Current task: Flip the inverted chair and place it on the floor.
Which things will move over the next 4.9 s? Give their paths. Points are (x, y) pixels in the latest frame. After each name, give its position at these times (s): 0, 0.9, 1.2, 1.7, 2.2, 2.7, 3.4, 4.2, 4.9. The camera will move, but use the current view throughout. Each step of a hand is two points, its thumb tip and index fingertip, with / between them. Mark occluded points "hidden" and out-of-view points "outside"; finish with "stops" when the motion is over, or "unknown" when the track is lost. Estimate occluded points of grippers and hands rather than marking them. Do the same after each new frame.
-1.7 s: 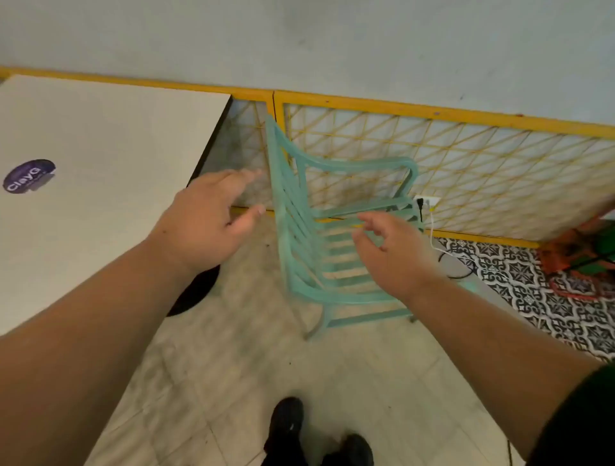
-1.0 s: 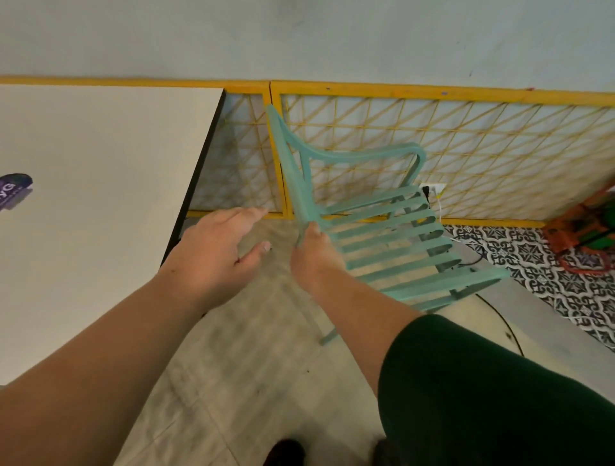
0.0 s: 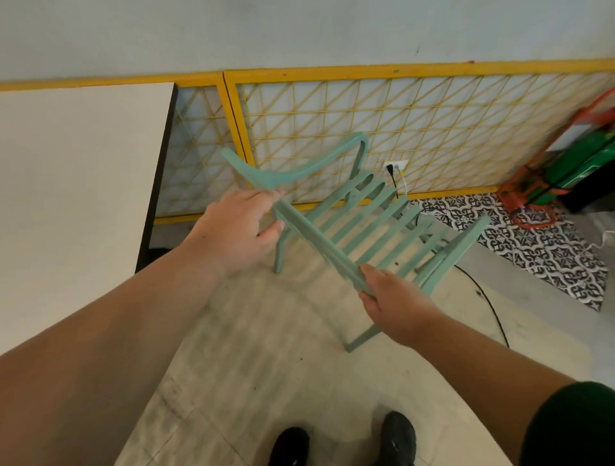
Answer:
mint green slatted armchair: (354, 235) (376, 226) (375, 229) (375, 240) (373, 238) (375, 227) (383, 226) (367, 237) (382, 244)
left hand: (281, 221)/(280, 189) (340, 216)/(322, 229) (340, 216)/(321, 224) (337, 217)/(322, 232) (362, 246)/(347, 264) (385, 236)/(370, 260) (380, 234)/(369, 254) (317, 226)/(302, 244) (358, 264)/(353, 283)
right hand: (359, 289)/(358, 275) (376, 278)/(375, 265) (371, 275)/(384, 284) (378, 282)/(390, 290) (417, 296)/(435, 300) (442, 275)/(464, 279) (403, 244)/(411, 262) (419, 247)/(427, 265) (458, 243)/(471, 255)

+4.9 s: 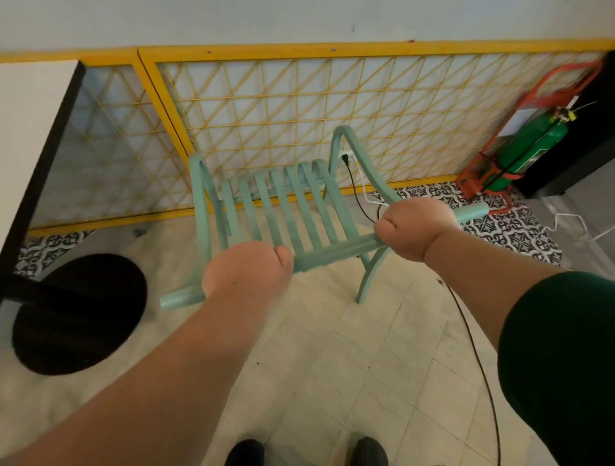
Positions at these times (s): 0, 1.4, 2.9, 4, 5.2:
mint green slatted armchair: (293, 226) (286, 227) (321, 248) (327, 245) (331, 239)
left hand: (264, 250)/(263, 273) (265, 266)/(272, 246) (377, 270)/(369, 306) (279, 271)/(271, 286) (293, 290)/(298, 297)
right hand: (380, 221)/(398, 235) (315, 235)/(332, 254) (401, 224)/(422, 197) (411, 207)/(418, 202) (414, 189)/(415, 177)

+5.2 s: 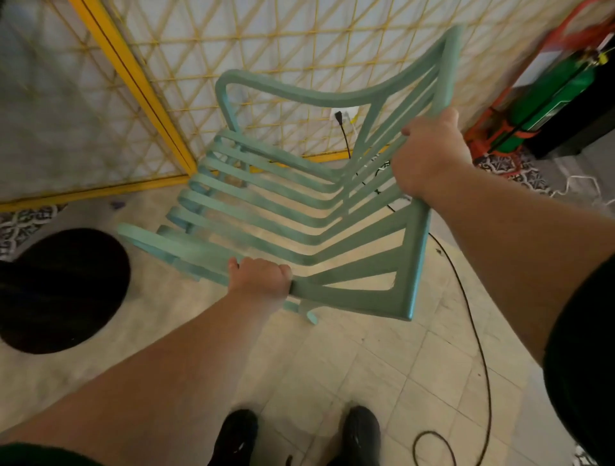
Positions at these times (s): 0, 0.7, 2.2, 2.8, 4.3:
mint green slatted armchair: (312, 211) (302, 212) (300, 215) (301, 214) (290, 203)
left hand: (271, 270)/(278, 277) (301, 264)/(290, 285) (276, 282)/(242, 288) (290, 283)/(254, 294) (272, 278)/(245, 284)
right hand: (413, 147)/(414, 132) (377, 199)/(389, 176) (342, 292)/(339, 297) (361, 280)/(358, 289) (440, 168)/(439, 116)

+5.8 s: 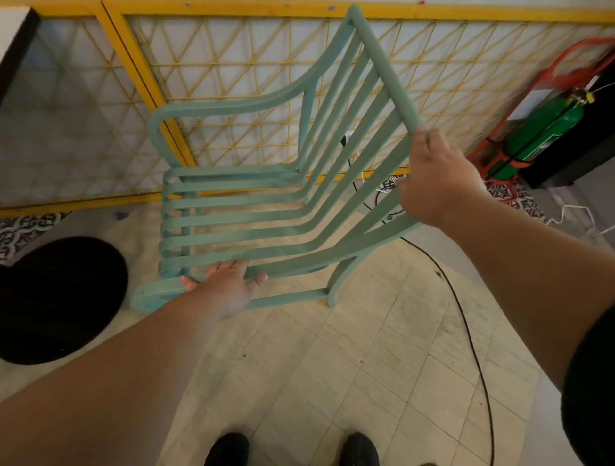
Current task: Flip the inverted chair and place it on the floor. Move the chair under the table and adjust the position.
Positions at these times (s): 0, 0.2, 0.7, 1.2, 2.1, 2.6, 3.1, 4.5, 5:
mint green slatted armchair: (283, 204) (183, 285) stops
left hand: (264, 269)/(246, 261) (246, 262)/(222, 226) (113, 243)/(93, 158) unknown
right hand: (409, 175)/(424, 129) (395, 173)/(417, 136) (345, 203)/(395, 126) (74, 439)/(195, 171) unknown

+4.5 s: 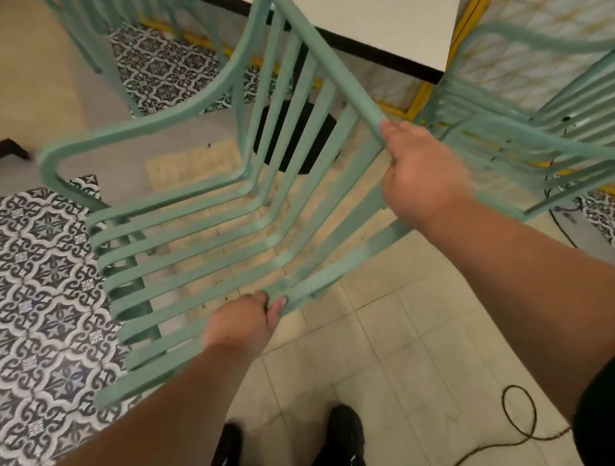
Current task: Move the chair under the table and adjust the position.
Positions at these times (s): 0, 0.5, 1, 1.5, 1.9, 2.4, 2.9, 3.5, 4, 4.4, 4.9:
mint green slatted armchair: (255, 221) (247, 211) (234, 203) (222, 202) (220, 197) (226, 198) (230, 201) (240, 214) stops
left hand: (281, 295)/(260, 314) (267, 295)/(245, 311) (211, 300)/(194, 308) (162, 284)/(151, 289) (248, 260)/(248, 283) (241, 269)/(242, 281) (238, 278)/(241, 288) (208, 293)/(199, 300) (180, 291)/(171, 301) (179, 261)/(170, 279) (230, 291)/(226, 286)
right hand: (399, 158)/(387, 112) (396, 167)/(381, 113) (362, 211)/(356, 145) (307, 221)/(313, 154) (290, 196)/(300, 132) (299, 113)/(297, 82) (307, 119)/(299, 85) (283, 169)/(297, 176) (257, 206)/(288, 223) (248, 209)/(280, 228) (257, 190)/(288, 195)

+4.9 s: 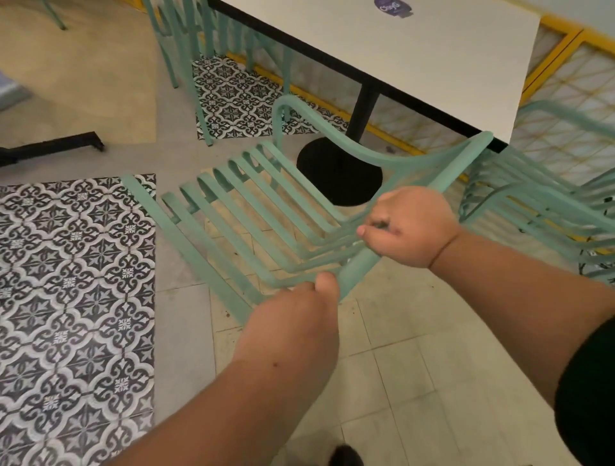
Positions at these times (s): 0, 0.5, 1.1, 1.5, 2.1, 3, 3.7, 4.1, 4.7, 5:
mint green slatted armchair: (303, 240) (309, 234) (305, 223) (292, 212) (289, 219) (273, 217) (281, 212) (281, 217) (295, 223) (297, 228)
left hand: (316, 307)/(322, 303) (313, 297)/(316, 296) (252, 289)/(248, 287) (202, 275)/(193, 274) (137, 245)/(113, 235) (314, 237)/(289, 262) (287, 234)/(263, 254) (261, 225)/(239, 238) (252, 216)/(233, 229) (291, 231)/(276, 230)
right hand: (357, 225)/(368, 232) (389, 189)/(419, 209) (373, 214)/(403, 237) (340, 215)/(369, 246) (258, 227)/(295, 270) (353, 276)/(359, 247) (326, 274)/(364, 293) (295, 274)/(325, 295) (298, 246)/(301, 280) (370, 275)/(375, 275)

